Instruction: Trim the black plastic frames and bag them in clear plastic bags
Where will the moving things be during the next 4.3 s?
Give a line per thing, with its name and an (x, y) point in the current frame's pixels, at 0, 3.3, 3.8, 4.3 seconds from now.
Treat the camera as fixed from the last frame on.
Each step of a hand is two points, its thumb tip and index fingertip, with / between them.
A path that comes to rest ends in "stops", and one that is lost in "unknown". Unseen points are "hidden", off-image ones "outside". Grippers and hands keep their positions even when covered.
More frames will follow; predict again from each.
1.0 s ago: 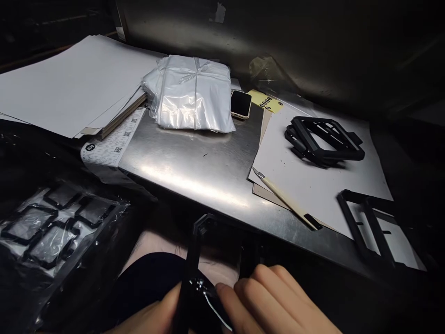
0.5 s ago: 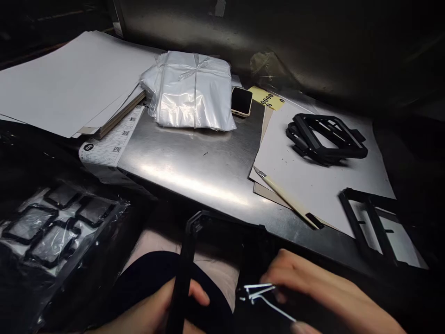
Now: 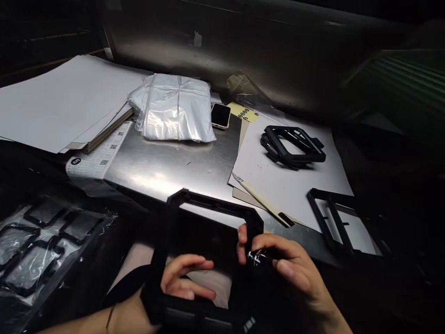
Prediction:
black plastic frame: (205, 263) (193, 289) (180, 261) (140, 249)
metal nail clippers: (257, 257) hidden (261, 205) (262, 188)
left hand: (193, 277)/(205, 259) outside/(195, 287) (150, 264)/(169, 239) (137, 221)/(157, 220)

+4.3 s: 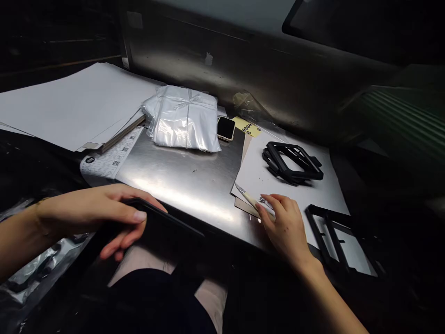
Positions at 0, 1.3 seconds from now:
black plastic frame: (153, 246) (187, 292)
metal nail clippers: (264, 199) (257, 207)
cream-handled craft knife: (256, 204) (233, 268)
left hand: (153, 220)/(168, 220) (180, 279)/(186, 282)
right hand: (258, 204)/(261, 196) (231, 272)/(220, 260)

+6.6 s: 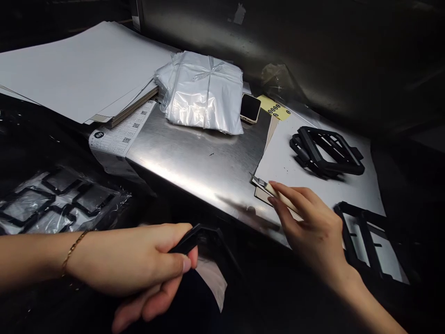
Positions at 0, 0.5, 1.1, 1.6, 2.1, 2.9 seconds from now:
black plastic frame: (203, 255) (199, 249) (190, 239) (199, 242) (194, 236) (196, 241)
cream-handled craft knife: (285, 201) (271, 192) stops
left hand: (196, 255)/(183, 273) (197, 252)/(170, 283) (193, 246)/(179, 265) (186, 247)/(179, 265) (199, 242)/(179, 268) (187, 243)/(180, 262)

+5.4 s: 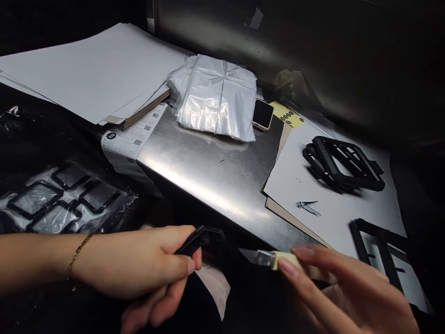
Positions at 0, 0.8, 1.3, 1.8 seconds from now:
left hand: (191, 257)/(191, 270) (195, 250)/(187, 272) (191, 257)/(177, 291) (190, 251)/(191, 264)

